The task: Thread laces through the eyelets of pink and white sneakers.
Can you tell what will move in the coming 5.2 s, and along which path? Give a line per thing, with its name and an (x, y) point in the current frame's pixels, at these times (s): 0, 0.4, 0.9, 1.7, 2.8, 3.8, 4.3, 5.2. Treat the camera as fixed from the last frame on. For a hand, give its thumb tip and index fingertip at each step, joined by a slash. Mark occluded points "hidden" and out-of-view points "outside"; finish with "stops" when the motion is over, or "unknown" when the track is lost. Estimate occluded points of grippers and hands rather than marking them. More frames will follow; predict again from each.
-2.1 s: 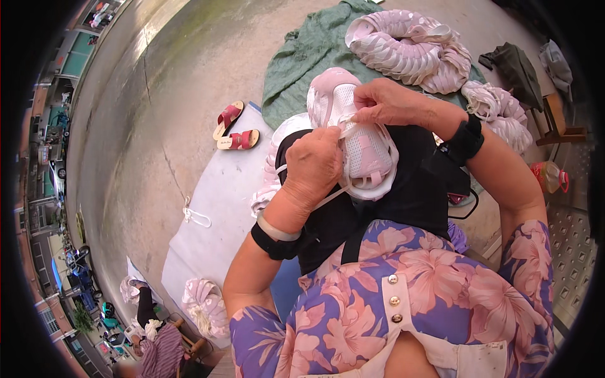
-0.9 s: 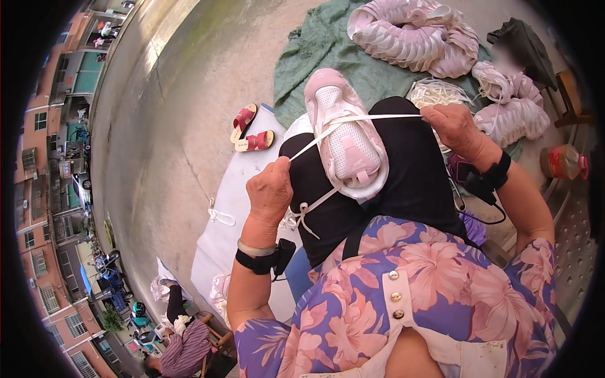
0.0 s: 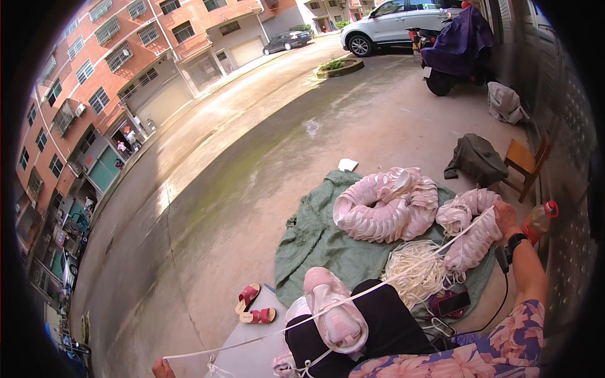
pink and white sneaker upper: (335, 310) (336, 311) (333, 308) (334, 311) (335, 311) (324, 305) (325, 304) (339, 309)
left hand: (161, 358)/(163, 363) (267, 350)/(269, 361) (308, 316)/(313, 315) (311, 321)/(314, 320) (316, 307)/(316, 304) (339, 322)/(322, 307) (327, 324)/(321, 310) (319, 317)/(301, 308)
right hand: (494, 208)/(494, 207) (409, 300)/(412, 305) (345, 288)/(344, 289) (344, 299)/(344, 297) (347, 308)/(357, 303) (337, 314)/(333, 311) (330, 318)/(331, 314) (462, 281)/(465, 282)

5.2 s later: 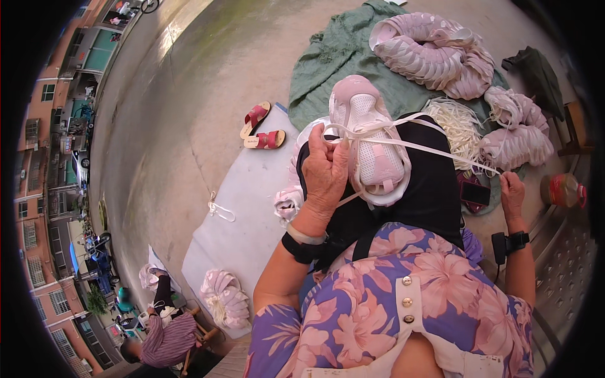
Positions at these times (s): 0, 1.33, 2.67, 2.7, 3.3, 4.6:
left hand: (345, 143)/(322, 126) (336, 127)/(335, 126) (374, 145)/(371, 136) (375, 145)/(371, 137) (378, 142)/(375, 134) (345, 156)/(341, 146)
right hand: (502, 176)/(504, 179) (456, 154)/(458, 145) (387, 158)/(389, 138) (387, 157)/(389, 139) (388, 150)/(383, 138) (399, 127)/(397, 117)

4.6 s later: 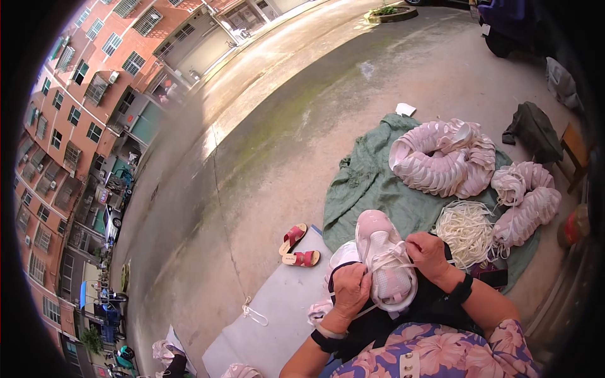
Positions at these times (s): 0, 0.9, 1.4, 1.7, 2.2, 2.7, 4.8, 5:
left hand: (369, 274)/(366, 267) (370, 277)/(367, 280) (336, 310)/(334, 315) (336, 302)/(333, 296) (312, 299)/(313, 293) (267, 310)/(267, 311) (209, 293)/(210, 297) (301, 291)/(304, 302)
right hand: (410, 247)/(408, 239) (399, 247)/(395, 254) (403, 247)/(396, 250) (418, 265)/(419, 258) (445, 254)/(444, 250) (468, 232)/(464, 223) (547, 152)/(549, 157) (467, 245)/(466, 254)

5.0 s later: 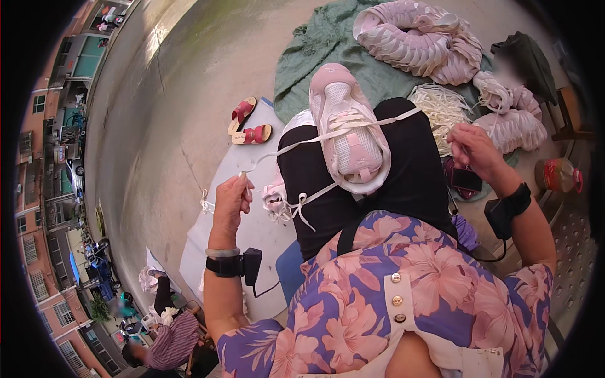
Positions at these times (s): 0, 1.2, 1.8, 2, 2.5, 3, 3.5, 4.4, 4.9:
pink and white sneaker upper: (348, 129) (348, 127) (348, 128) (348, 128) (347, 127) (343, 128) (331, 128) (320, 134) (330, 137)
white shoelace: (347, 126) (346, 123) (346, 123) (347, 123) (344, 124) (344, 124) (335, 125) (339, 123) (370, 119)
left hand: (244, 172)/(250, 187) (312, 137)/(316, 138) (317, 141)/(319, 139) (317, 138)/(319, 131) (319, 137)/(320, 133) (329, 136)/(324, 138) (344, 156)/(325, 135) (343, 142)/(340, 129) (352, 149)/(345, 133)
right hand: (454, 129)/(451, 140) (376, 108)/(374, 109) (374, 111)/(373, 111) (373, 112)/(373, 111) (365, 120)/(372, 114) (367, 136)/(375, 120) (358, 145)/(355, 136) (348, 133)/(350, 132) (481, 148)/(482, 149)

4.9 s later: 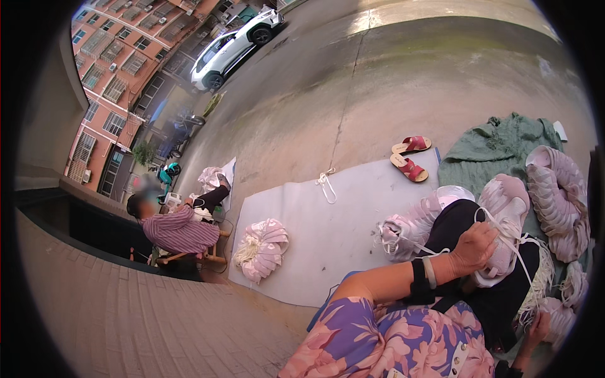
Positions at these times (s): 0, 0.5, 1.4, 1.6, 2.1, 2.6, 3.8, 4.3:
pink and white sneaker upper: (499, 227) (505, 231) (508, 234) (515, 234) (527, 219) (518, 234) (506, 232) (503, 230)
left hand: (492, 245)/(496, 231) (478, 217)/(492, 205) (478, 221)/(483, 216) (488, 218)/(492, 212) unknown
right hand: (541, 312)/(540, 313) (522, 277)/(529, 263) (565, 294)/(568, 290) unknown

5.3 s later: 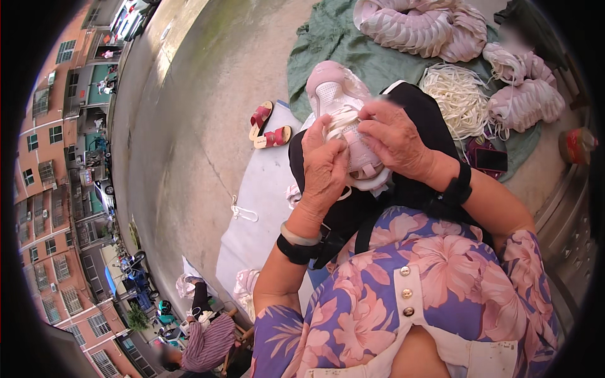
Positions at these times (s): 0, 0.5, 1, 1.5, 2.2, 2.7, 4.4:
white shoelace: (344, 120) (345, 118) (344, 118) (351, 125) (355, 124) (360, 119) (351, 123)
left hand: (343, 151)/(343, 146) (346, 146)/(346, 141) (347, 139)/(343, 131) (332, 164)/(323, 164) (343, 142)/(341, 134) (357, 130)/(355, 122) (327, 149)/(323, 147)
right hand: (370, 140)/(364, 130) (370, 136)/(362, 126) (363, 135)/(360, 125) (468, 93)/(470, 89) (479, 117)/(474, 111) (378, 143)/(371, 112) (372, 114)/(374, 113)

